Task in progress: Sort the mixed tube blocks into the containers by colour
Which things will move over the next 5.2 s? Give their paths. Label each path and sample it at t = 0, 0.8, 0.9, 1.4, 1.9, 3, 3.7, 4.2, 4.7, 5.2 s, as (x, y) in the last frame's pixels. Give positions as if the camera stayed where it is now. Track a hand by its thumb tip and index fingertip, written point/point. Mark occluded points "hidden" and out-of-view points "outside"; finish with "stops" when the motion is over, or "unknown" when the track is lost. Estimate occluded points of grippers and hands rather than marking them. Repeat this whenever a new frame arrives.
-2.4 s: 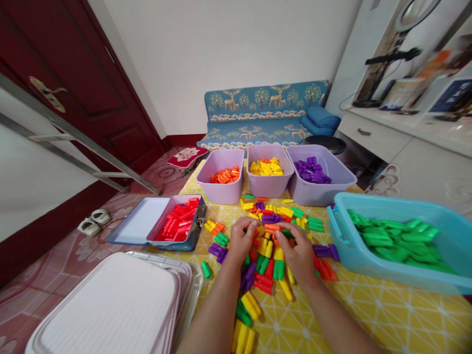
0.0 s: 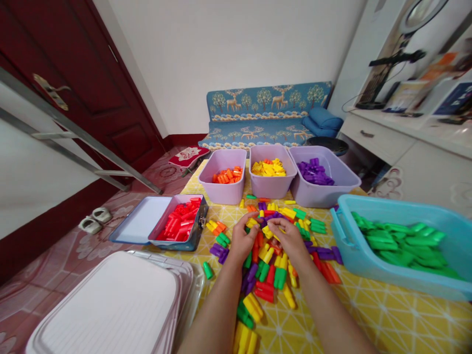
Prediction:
green tube block: hidden hidden hidden hidden hidden (267, 228) (291, 216) hidden hidden hidden
right hand: (268, 224)/(268, 224) (283, 189)/(283, 178) (282, 192)/(283, 183) (264, 230)/(260, 216) (297, 222)/(302, 216) (267, 233)/(265, 219) (295, 218)/(293, 214) (291, 219)/(290, 207) (281, 229)/(279, 222) (270, 233)/(271, 224)

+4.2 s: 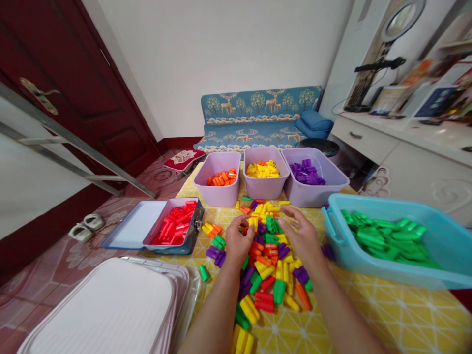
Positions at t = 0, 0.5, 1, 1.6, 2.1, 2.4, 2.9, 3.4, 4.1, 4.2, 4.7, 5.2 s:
pile of mixed tube blocks: (270, 265) (270, 265) (270, 265) (270, 265) (270, 265) (267, 270) (268, 269) (270, 270) (270, 270) (270, 270) (266, 273) (266, 274)
yellow tube block: hidden hidden hidden hidden (267, 224) (260, 237) (258, 218) (261, 235) hidden hidden hidden hidden
left hand: (251, 226)/(251, 218) (252, 222)/(253, 219) (255, 224)/(256, 222) (249, 223)/(253, 221) (259, 232)/(258, 220) (258, 226)/(256, 216) (250, 220)/(253, 216) (251, 222)/(254, 218) (251, 225)/(254, 221) (251, 225)/(254, 221) (246, 222)/(237, 214) (250, 231)/(245, 221)
right hand: (284, 219)/(284, 207) (275, 229)/(273, 222) (265, 233)/(265, 225) (342, 208)/(328, 202) (271, 237)/(268, 220) (267, 237)/(261, 226) (258, 222)/(252, 213) (268, 235)/(258, 229) (278, 197)/(286, 178) (274, 211)/(280, 193) (260, 239)/(263, 222) (263, 235)/(266, 220)

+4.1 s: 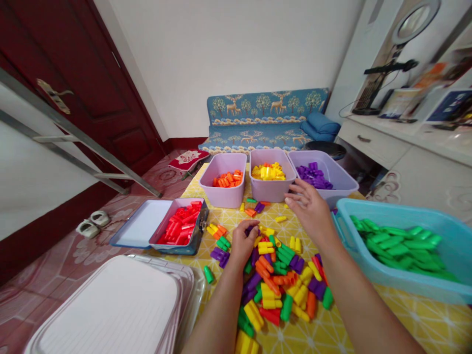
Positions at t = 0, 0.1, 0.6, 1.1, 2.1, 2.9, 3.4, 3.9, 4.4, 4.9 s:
purple tube block: hidden hidden hidden hidden (269, 215) (269, 215) (269, 221) (326, 155) hidden hidden
left hand: (257, 227)/(259, 223) (257, 227)/(260, 223) (252, 224)/(243, 215) (255, 233)/(250, 223) (258, 230)/(268, 224) (250, 229)/(260, 220) (246, 227)/(251, 219) (248, 223)/(252, 221) (269, 238)/(271, 223) (266, 230)/(270, 226)
right hand: (286, 200)/(294, 181) (282, 214)/(287, 196) (266, 242)/(268, 225) (269, 238)/(271, 222) (283, 231)/(283, 223) (277, 232)/(271, 226) (272, 223)/(264, 219) (306, 195)/(306, 188) (277, 238)/(269, 220) (273, 237)/(270, 224)

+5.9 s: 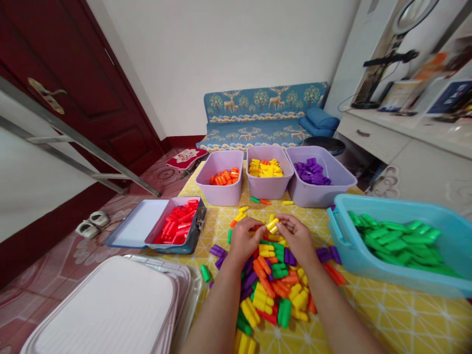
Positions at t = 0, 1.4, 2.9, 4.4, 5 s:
pile of mixed tube blocks: (271, 277) (271, 277) (277, 256) stops
left hand: (265, 227)/(266, 227) (252, 218)/(256, 220) (240, 304)/(223, 268) (270, 241)/(260, 218) (245, 235)/(238, 213)
right hand: (277, 224)/(277, 217) (252, 211)/(248, 202) (318, 309)/(330, 269) (282, 229)/(274, 211) (280, 225)/(281, 220)

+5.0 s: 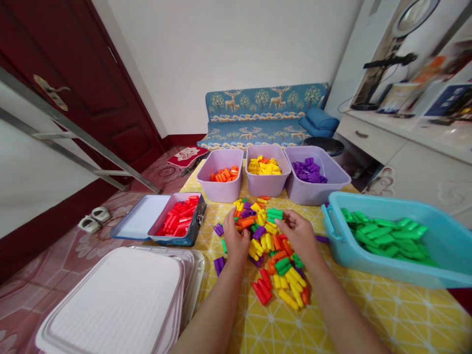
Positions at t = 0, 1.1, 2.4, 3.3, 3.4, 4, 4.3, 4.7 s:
yellow tube block: hidden hidden (279, 228) (277, 230) (278, 227) (280, 229) (274, 205) hidden
green tube block: hidden hidden (258, 229) (260, 231) (262, 229) (258, 217) stops
left hand: (243, 230)/(237, 209) (252, 235)/(258, 229) (259, 236)/(264, 220) (261, 237)/(263, 228) (261, 233)/(262, 226) (255, 222)/(257, 221) (255, 223)/(257, 218) (257, 225)/(260, 219)
right hand: (276, 220)/(277, 215) (268, 256)/(263, 224) (275, 225)/(272, 221) (274, 234)/(273, 222) (278, 232)/(273, 222) (276, 235)/(276, 227) (271, 212)/(271, 205) (263, 221)/(263, 214)

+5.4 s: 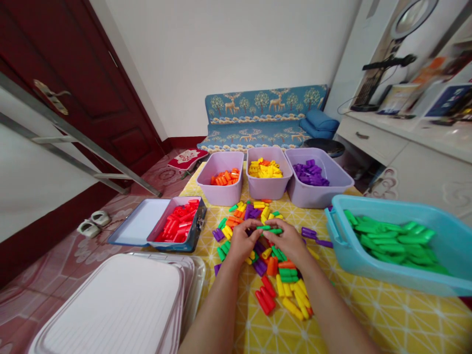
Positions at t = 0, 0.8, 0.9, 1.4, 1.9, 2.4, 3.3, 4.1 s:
green tube block: (270, 230) (267, 172) (273, 175) stops
yellow tube block: hidden hidden hidden (276, 220) (265, 227) (262, 224) (265, 222) (270, 187)
yellow tube block: hidden hidden hidden hidden (259, 229) (252, 223) (244, 218) hidden
left hand: (262, 231)/(262, 227) (258, 227)/(261, 227) (257, 227)/(260, 228) (257, 226)/(260, 228) (269, 238)/(265, 217) (256, 228)/(257, 220) (247, 218)/(247, 214) (248, 218)/(251, 218)
right hand: (266, 231)/(265, 225) (262, 200)/(261, 189) (257, 213)/(253, 203) (274, 225)/(275, 213) (268, 229)/(265, 215) (265, 237)/(260, 218) (267, 232)/(267, 226) (275, 199)/(275, 187)

